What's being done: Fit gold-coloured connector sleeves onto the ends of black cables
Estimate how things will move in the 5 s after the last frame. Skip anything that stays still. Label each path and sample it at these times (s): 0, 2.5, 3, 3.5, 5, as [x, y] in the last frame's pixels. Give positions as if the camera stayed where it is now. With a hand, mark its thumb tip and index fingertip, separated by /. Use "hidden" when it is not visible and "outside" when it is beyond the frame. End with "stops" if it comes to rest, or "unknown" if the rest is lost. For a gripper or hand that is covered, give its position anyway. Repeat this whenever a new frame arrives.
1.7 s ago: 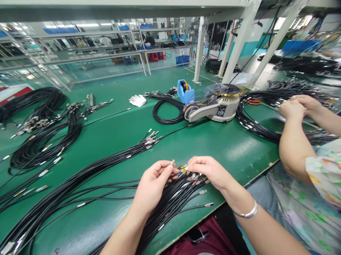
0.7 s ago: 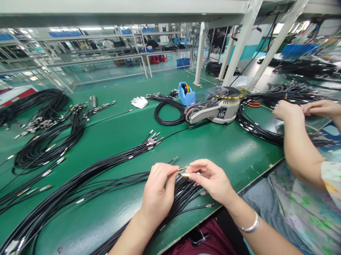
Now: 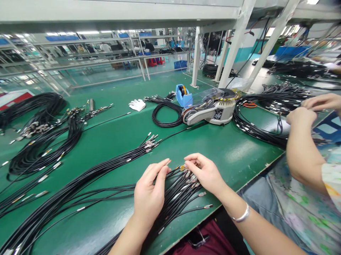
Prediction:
gold tape sleeve: hidden [218, 97] [219, 100] [203, 126] [171, 168]
right hand: [186, 163]/[185, 161] [223, 96]/[220, 99] [223, 98]/[221, 100] [204, 122]/[202, 128] [170, 170]/[173, 175]

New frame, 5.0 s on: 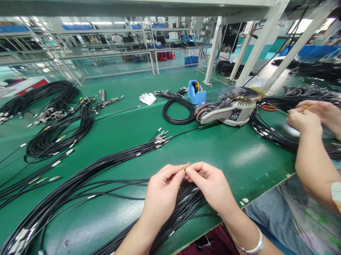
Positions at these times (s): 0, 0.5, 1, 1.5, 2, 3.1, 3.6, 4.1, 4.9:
black cable with metal connector: [185, 169] [184, 168] [184, 168] [182, 167] [182, 165] [180, 164] [182, 179] [191, 173] hidden
gold tape sleeve: [185, 168] [185, 166] [185, 167] [183, 167] [182, 166] [180, 165] [183, 177] [193, 172] hidden
left hand: [187, 171]/[191, 168] [185, 171]/[190, 170] [182, 171]/[183, 172] [183, 170]/[182, 173] [183, 169]/[182, 173] [180, 167]/[182, 176] [181, 180]/[179, 194] [187, 179]/[192, 176] [162, 164]/[166, 163]
right hand: [186, 170]/[187, 175] [185, 169]/[187, 174] [188, 165]/[186, 172] [187, 169]/[189, 164] [186, 169]/[185, 171] [184, 166]/[182, 170] [183, 178]/[182, 174] [210, 164]/[198, 169] [208, 176]/[204, 181]

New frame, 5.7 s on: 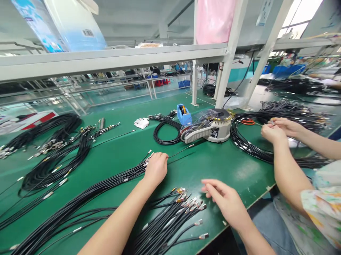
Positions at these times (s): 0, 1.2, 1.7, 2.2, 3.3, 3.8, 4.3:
black cable with metal connector: [166, 157] hidden hidden [177, 174] [178, 182] stops
gold tape sleeve: hidden hidden [219, 120] [215, 121] [180, 185] stops
right hand: [205, 184]/[201, 183] [223, 117]/[217, 122] [222, 117]/[219, 121] [217, 119]/[216, 122] [181, 186]/[180, 190] stops

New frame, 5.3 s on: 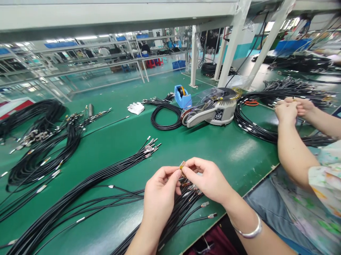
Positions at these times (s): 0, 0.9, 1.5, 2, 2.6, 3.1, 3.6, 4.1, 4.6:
black cable with metal connector: [181, 166] [180, 166] [181, 167] [182, 167] [181, 168] [181, 165] [181, 176] [186, 183] [190, 175]
gold tape sleeve: [181, 167] [180, 167] [181, 167] [182, 167] [181, 169] [181, 167] [181, 176] [186, 181] [191, 174]
left hand: [182, 170]/[181, 172] [180, 169]/[179, 171] [181, 169]/[182, 175] [180, 169]/[182, 180] [181, 171]/[181, 179] [180, 171]/[183, 180] [179, 180]/[179, 198] [186, 184]/[188, 191] [190, 180]/[193, 180]
right hand: [183, 169]/[182, 173] [184, 168]/[185, 172] [185, 168]/[185, 172] [185, 168]/[184, 171] [184, 169]/[183, 173] [183, 169]/[184, 173] [183, 177]/[184, 172] [187, 166]/[177, 169] [196, 170]/[196, 178]

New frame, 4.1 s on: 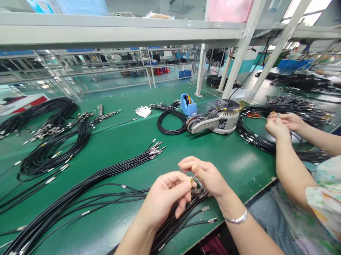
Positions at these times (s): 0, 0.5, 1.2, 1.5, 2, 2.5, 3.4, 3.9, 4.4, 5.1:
black cable with metal connector: [191, 181] [194, 176] [194, 176] [195, 173] [196, 174] [196, 173] [193, 173] [194, 175] [195, 175] [193, 172]
gold tape sleeve: [191, 180] [195, 175] [195, 176] [195, 173] [196, 174] [196, 173] [193, 173] [194, 175] [195, 175] [194, 171]
left hand: [191, 182]/[193, 190] [194, 181]/[197, 181] [196, 182]/[196, 183] [195, 177]/[193, 179] [196, 179]/[196, 175] [198, 179]/[196, 176] [197, 177]/[195, 181] [191, 181]/[193, 176] [190, 181]/[194, 178] [192, 176]/[194, 170]
right hand: [192, 167]/[183, 168] [200, 171]/[200, 179] [196, 175]/[196, 179] [207, 163]/[196, 170] [198, 164]/[202, 176] [197, 164]/[200, 175] [196, 167]/[198, 175] [199, 174]/[195, 171] [200, 173]/[197, 171] [197, 165]/[198, 174]

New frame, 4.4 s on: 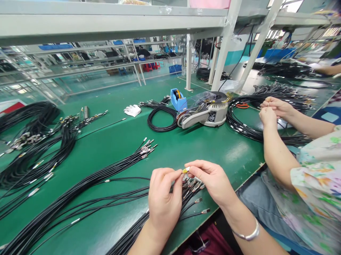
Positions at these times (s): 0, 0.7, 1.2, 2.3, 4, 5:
black cable with metal connector: hidden hidden hidden [143, 152] [129, 163] [148, 176]
gold tape sleeve: hidden hidden hidden hidden [216, 105] [154, 167]
left hand: [180, 177]/[183, 174] [182, 172]/[184, 166] [185, 174]/[185, 167] [143, 155]/[145, 156] [130, 161]/[134, 159] [147, 179]/[149, 175]
right hand: [189, 169]/[186, 167] [185, 160]/[188, 169] [185, 161]/[191, 172] [202, 163]/[199, 163] [219, 103]/[217, 107] [150, 172]/[156, 168]

